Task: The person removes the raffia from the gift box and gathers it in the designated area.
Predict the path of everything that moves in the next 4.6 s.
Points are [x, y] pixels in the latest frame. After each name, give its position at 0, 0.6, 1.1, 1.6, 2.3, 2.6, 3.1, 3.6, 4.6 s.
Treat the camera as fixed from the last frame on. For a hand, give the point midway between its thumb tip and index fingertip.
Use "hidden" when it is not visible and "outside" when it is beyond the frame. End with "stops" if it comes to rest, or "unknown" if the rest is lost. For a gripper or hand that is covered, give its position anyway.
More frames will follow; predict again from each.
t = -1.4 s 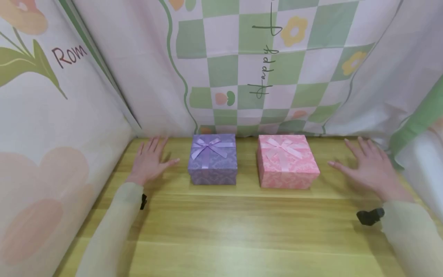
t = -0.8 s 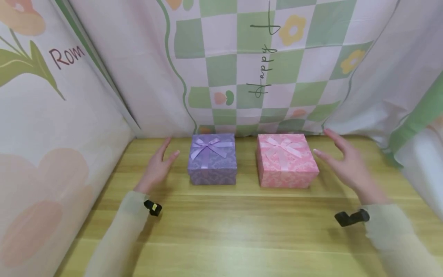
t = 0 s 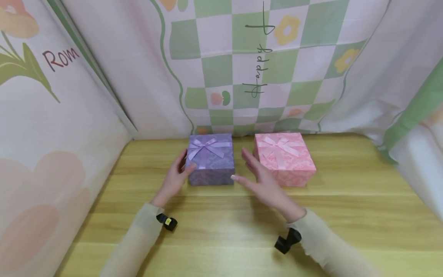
purple gift box lid with bow: [210, 152] [210, 153] [211, 159] [211, 168] [211, 168] [211, 167] [211, 166] [211, 161] [212, 145]
purple gift box base: [211, 177] [210, 178] [211, 185] [212, 195] [212, 196] [212, 194] [212, 194] [212, 192] [210, 167]
left hand: [200, 157] [204, 159] [206, 166] [204, 174] [205, 174] [205, 173] [205, 171] [204, 165] [206, 151]
right hand: [248, 161] [236, 161] [238, 169] [241, 181] [239, 175] [239, 173] [239, 171] [241, 168] [241, 151]

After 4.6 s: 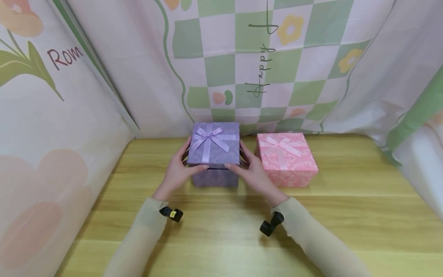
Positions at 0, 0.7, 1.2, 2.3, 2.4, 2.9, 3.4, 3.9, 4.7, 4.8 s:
purple gift box lid with bow: [215, 144] [214, 133] [195, 134] [149, 146] [152, 152] [160, 163] stops
left hand: [208, 150] [200, 139] [180, 136] [131, 155] [134, 159] [145, 169] [144, 166] [142, 155] [158, 145] [160, 143]
right hand: [243, 150] [246, 142] [234, 139] [177, 164] [177, 168] [182, 173] [181, 173] [206, 144] [230, 149] [230, 149]

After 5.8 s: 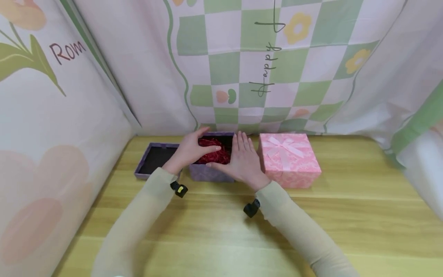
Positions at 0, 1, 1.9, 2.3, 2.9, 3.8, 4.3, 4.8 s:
bunch of red raffia: [214, 153] [219, 154] [219, 153] [220, 152] [214, 144] [215, 153] [214, 197] [213, 210]
left hand: [224, 137] [230, 157] [228, 159] [225, 155] [225, 139] [230, 144] [230, 189] [227, 203]

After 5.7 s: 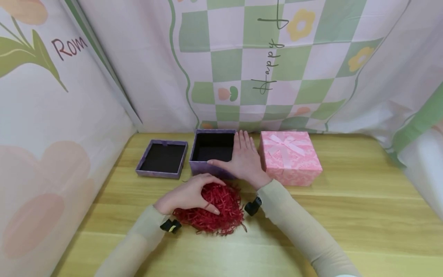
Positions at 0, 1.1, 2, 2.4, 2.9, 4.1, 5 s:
bunch of red raffia: [214, 209] [207, 203] stops
left hand: [231, 198] [223, 167] [260, 137] [279, 146] [279, 156] stops
right hand: [234, 146] [234, 146] [286, 120] [316, 130] [320, 156] stops

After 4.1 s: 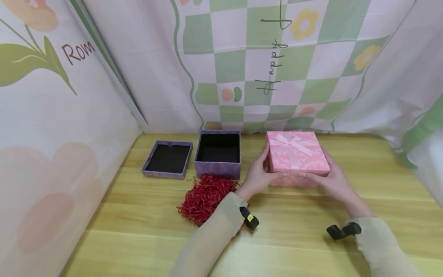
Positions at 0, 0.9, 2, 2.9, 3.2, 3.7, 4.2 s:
pink gift box lid with bow: [297, 152] [298, 150] [302, 144] [318, 135] [321, 135] [329, 131] [337, 135]
left hand: [285, 157] [286, 155] [289, 148] [303, 143] [305, 142] [311, 141] [314, 141]
right hand: [321, 157] [323, 155] [327, 149] [353, 136] [354, 138] [364, 137] [376, 138]

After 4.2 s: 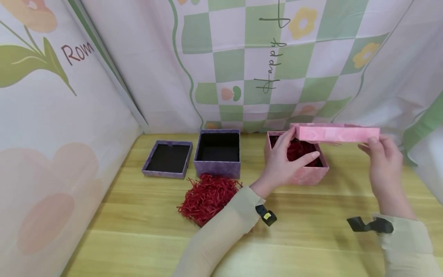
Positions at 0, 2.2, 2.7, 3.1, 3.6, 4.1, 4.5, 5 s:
pink gift box lid with bow: [336, 133] [351, 161] stops
bunch of red raffia: [302, 152] [302, 152] [302, 152] [302, 152] [302, 152] [302, 152] [302, 152] [288, 149]
left hand: [313, 139] [351, 187] [359, 180] [339, 143] [296, 141] [291, 146] stops
right hand: [376, 136] [396, 167] [401, 160] unknown

